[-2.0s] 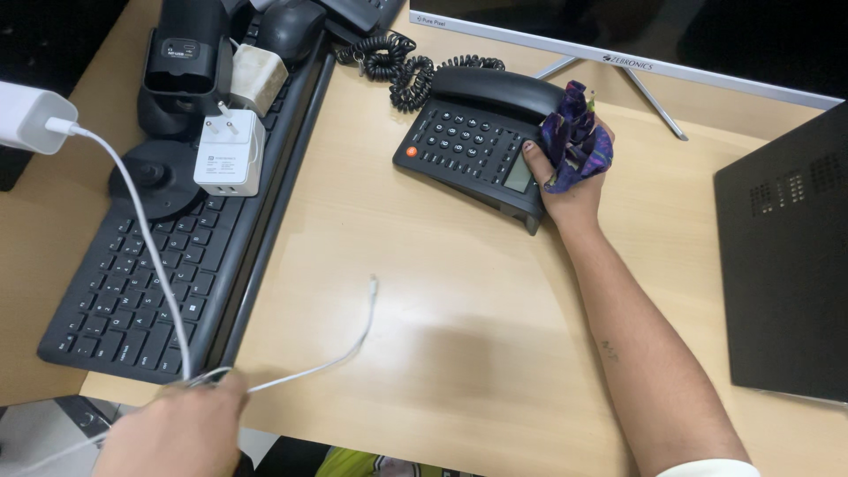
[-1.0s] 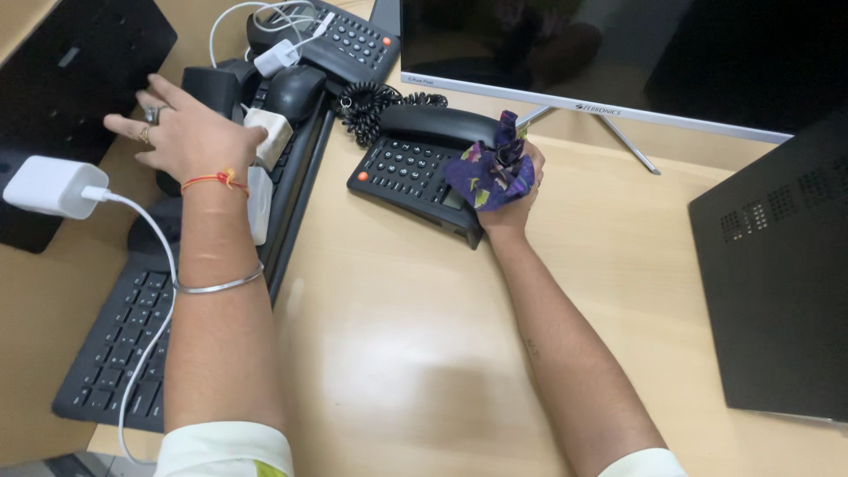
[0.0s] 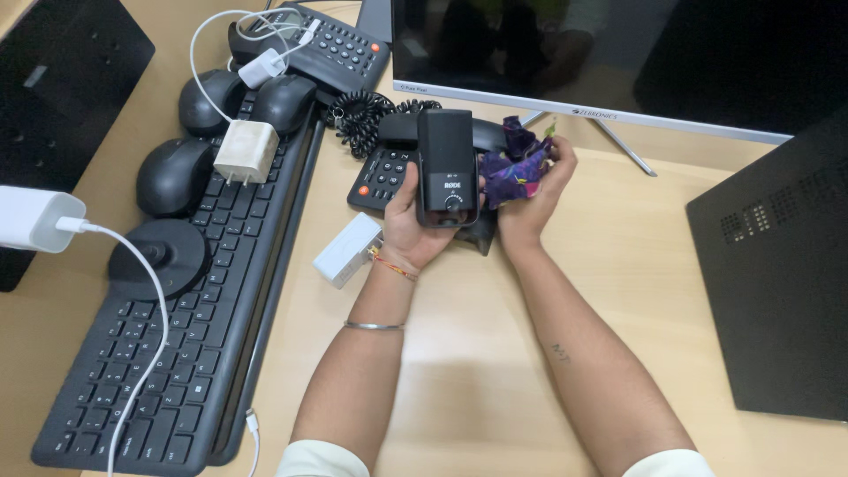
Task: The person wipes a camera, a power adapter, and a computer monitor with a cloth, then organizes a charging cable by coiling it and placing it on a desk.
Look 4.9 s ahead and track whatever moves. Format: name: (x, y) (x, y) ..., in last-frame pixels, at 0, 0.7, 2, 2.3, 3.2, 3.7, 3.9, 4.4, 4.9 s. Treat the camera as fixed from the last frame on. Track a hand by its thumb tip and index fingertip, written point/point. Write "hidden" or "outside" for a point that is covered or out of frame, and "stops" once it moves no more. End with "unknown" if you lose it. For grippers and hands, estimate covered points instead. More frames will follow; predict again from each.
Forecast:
purple patterned cloth: (514, 166) (455, 160) (647, 213) (633, 207) (581, 240) (579, 212) (590, 205) (590, 208) (594, 212)
black boxy camera: (447, 167) hidden (595, 250) (595, 255) (570, 251) (573, 195) (594, 177) stops
black corded desk phone: (398, 170) (398, 170) (398, 170) (398, 170) (398, 170) (457, 166) (450, 167) (436, 176) (464, 176)
left hand: (405, 161)/(462, 147) (435, 178)/(469, 161) (581, 293)/(560, 207) (580, 298)/(564, 216) (569, 275)/(575, 210) (515, 215)/(506, 171) (494, 219)/(495, 178) (468, 225)/(455, 174) (455, 211)/(477, 180)
right hand: (508, 165)/(545, 141) (437, 170)/(443, 116) (627, 219)/(623, 215) (631, 224)/(631, 209) (577, 264)/(592, 211) (575, 246)/(611, 195) (591, 228)/(630, 186) stops

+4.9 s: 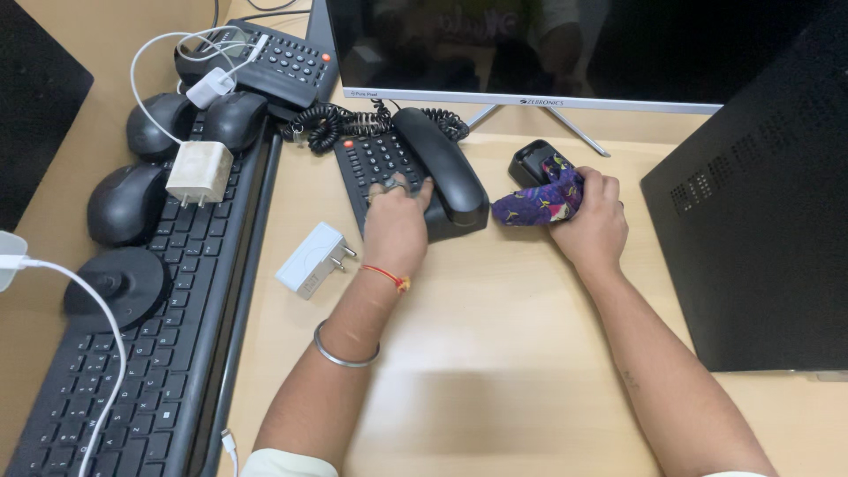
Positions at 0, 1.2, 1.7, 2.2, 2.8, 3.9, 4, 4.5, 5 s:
purple patterned cloth: (543, 200) (470, 230) (595, 232) (541, 221) (557, 230) (452, 241) (417, 233) (355, 235) (359, 201)
black boxy camera: (535, 164) (444, 176) (461, 179) stops
white three-pin power adapter: (314, 260) (415, 240) (521, 229) (519, 220) (525, 219) (432, 221) (393, 215) (338, 202) (342, 189)
black corded desk phone: (411, 175) (363, 143) stops
left hand: (408, 211)/(427, 179) (424, 230)/(397, 200) (522, 219)/(500, 196) (512, 219)/(513, 190) (532, 218)/(523, 192) (430, 205)/(430, 188) (391, 204)/(380, 185) (309, 187)/(308, 189) (306, 187)/(322, 161)
right hand: (543, 212)/(578, 172) (463, 214)/(477, 175) (541, 229)/(545, 194) (529, 229)/(559, 184) (534, 237)/(534, 238) (443, 243)/(450, 241) (416, 239)/(424, 234) (336, 243)/(357, 169) (325, 212)/(339, 153)

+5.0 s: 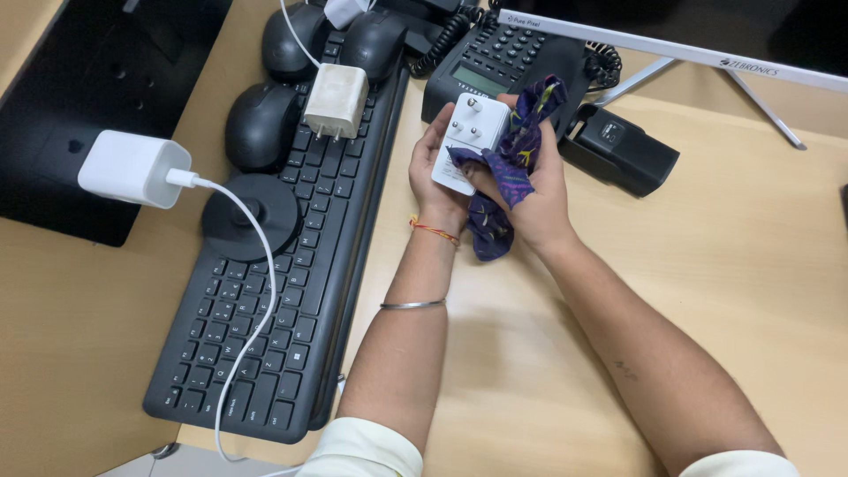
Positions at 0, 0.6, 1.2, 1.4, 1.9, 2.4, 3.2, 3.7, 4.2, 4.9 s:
purple patterned cloth: (510, 166) (385, 169) (358, 153) (352, 150) (368, 104) (339, 108) (651, 194) (678, 213) (625, 152) (672, 133)
black boxy camera: (620, 151) (620, 151) (620, 151) (620, 151) (620, 151) (620, 151) (614, 203) (635, 195) (669, 145) (640, 224)
white three-pin power adapter: (470, 142) (342, 164) (316, 164) stops
cream two-pin charger: (337, 99) (337, 99) (337, 99) (337, 99) (337, 99) (319, 59) (337, 87) stops
left hand: (430, 132)/(453, 105) (445, 126)/(462, 111) (470, 129)/(472, 119) (472, 130)/(474, 118) (474, 135)/(471, 119) (471, 138)/(473, 121) (616, 232)/(597, 158) (658, 262)/(612, 161) (655, 257)/(629, 188) (666, 282)/(652, 174)
right hand: (467, 172)/(501, 103) (356, 199)/(373, 125) (326, 175)/(329, 116) (321, 167)/(326, 107) (364, 122)/(357, 59) (381, 119)/(326, 66) (650, 221)/(665, 187) (645, 226)/(670, 188) (601, 182)/(646, 115) (670, 142)/(682, 153)

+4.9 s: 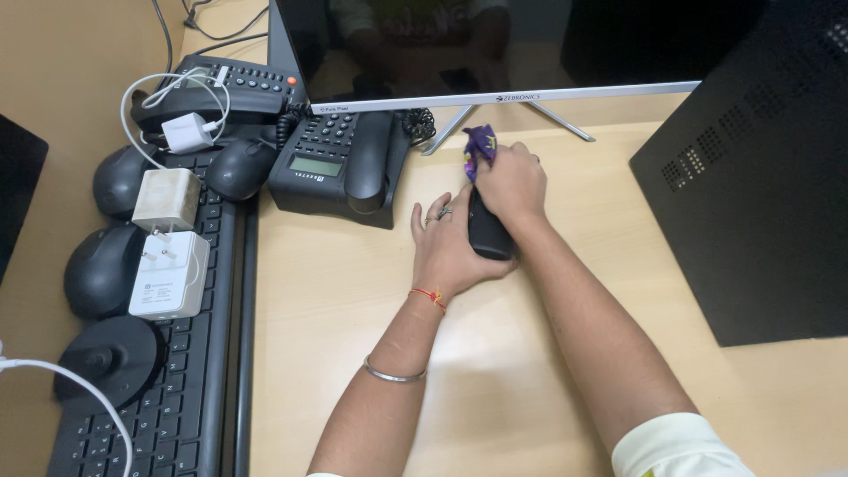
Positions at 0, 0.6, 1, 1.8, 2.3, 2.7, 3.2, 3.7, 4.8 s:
purple patterned cloth: (480, 148) (562, 158) (434, 226) (428, 222) (510, 159) (536, 162) (489, 204) (519, 187) (497, 174)
black boxy camera: (490, 225) (501, 211) (471, 167) (441, 161) (482, 179) (493, 183) (445, 169) (429, 186) (477, 230)
left hand: (512, 265)/(470, 184) (502, 244)/(485, 190) (438, 200)/(447, 187) (445, 208)/(448, 180) (481, 199)/(485, 176) (478, 204)/(488, 181) (440, 193)/(461, 176) (413, 193)/(439, 170) (490, 213)/(467, 174)
right hand: (480, 156)/(495, 161) (556, 157)/(548, 153) (445, 228)/(439, 188) (416, 252)/(455, 182) (523, 157)/(516, 136) (518, 176)/(502, 164) (476, 206)/(480, 187) (523, 179)/(511, 170) (494, 188)/(496, 172)

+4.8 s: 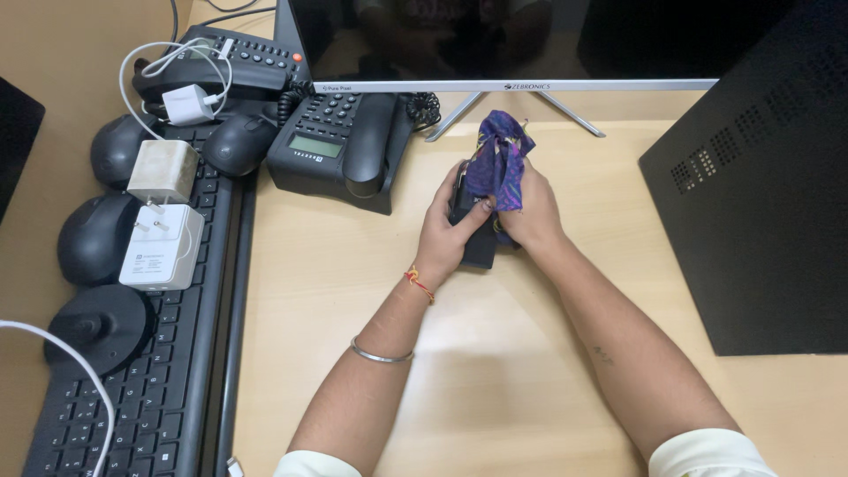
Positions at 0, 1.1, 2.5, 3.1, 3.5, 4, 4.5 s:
purple patterned cloth: (500, 162) (474, 216) (420, 218) (455, 194) (528, 174) (511, 184) (510, 190)
black boxy camera: (476, 219) (428, 183) (453, 168) (470, 188) (481, 201) (248, 123) (64, 193)
left hand: (490, 202)/(469, 161) (397, 169)/(418, 150) (414, 174)/(467, 174) (422, 183)/(463, 176) (457, 181)/(487, 179) (295, 151)/(198, 92) (98, 225)/(42, 163)
right hand: (495, 176)/(498, 160) (453, 207)/(453, 205) (440, 235)/(416, 207) (446, 220)/(426, 197) (520, 150)/(530, 165) (494, 158)/(511, 159) (492, 168)/(508, 166)

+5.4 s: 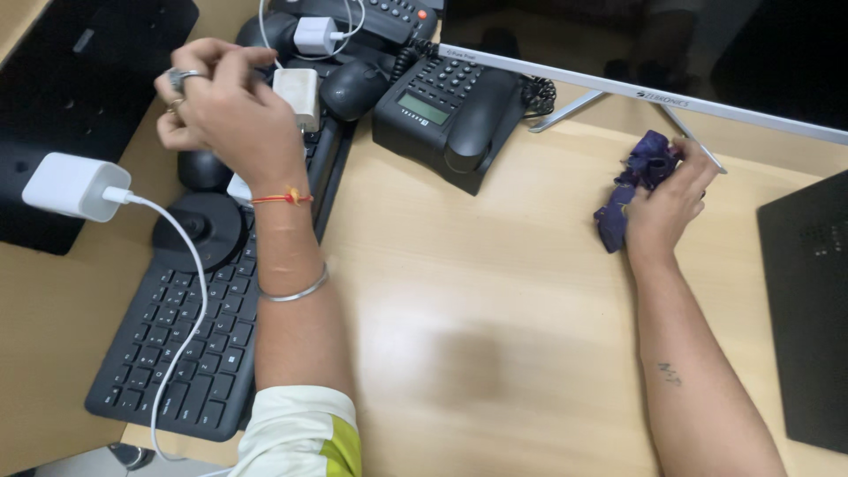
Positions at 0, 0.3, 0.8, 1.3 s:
purple patterned cloth: (636, 183) (562, 207) (662, 170) (653, 167)
left hand: (253, 79)/(275, 62) (503, 118)/(519, 109) (600, 109)/(599, 97) (626, 140)/(632, 127)
right hand: (638, 186)/(660, 153) (538, 217)/(555, 171) (670, 194)/(706, 141) (670, 188)/(679, 144)

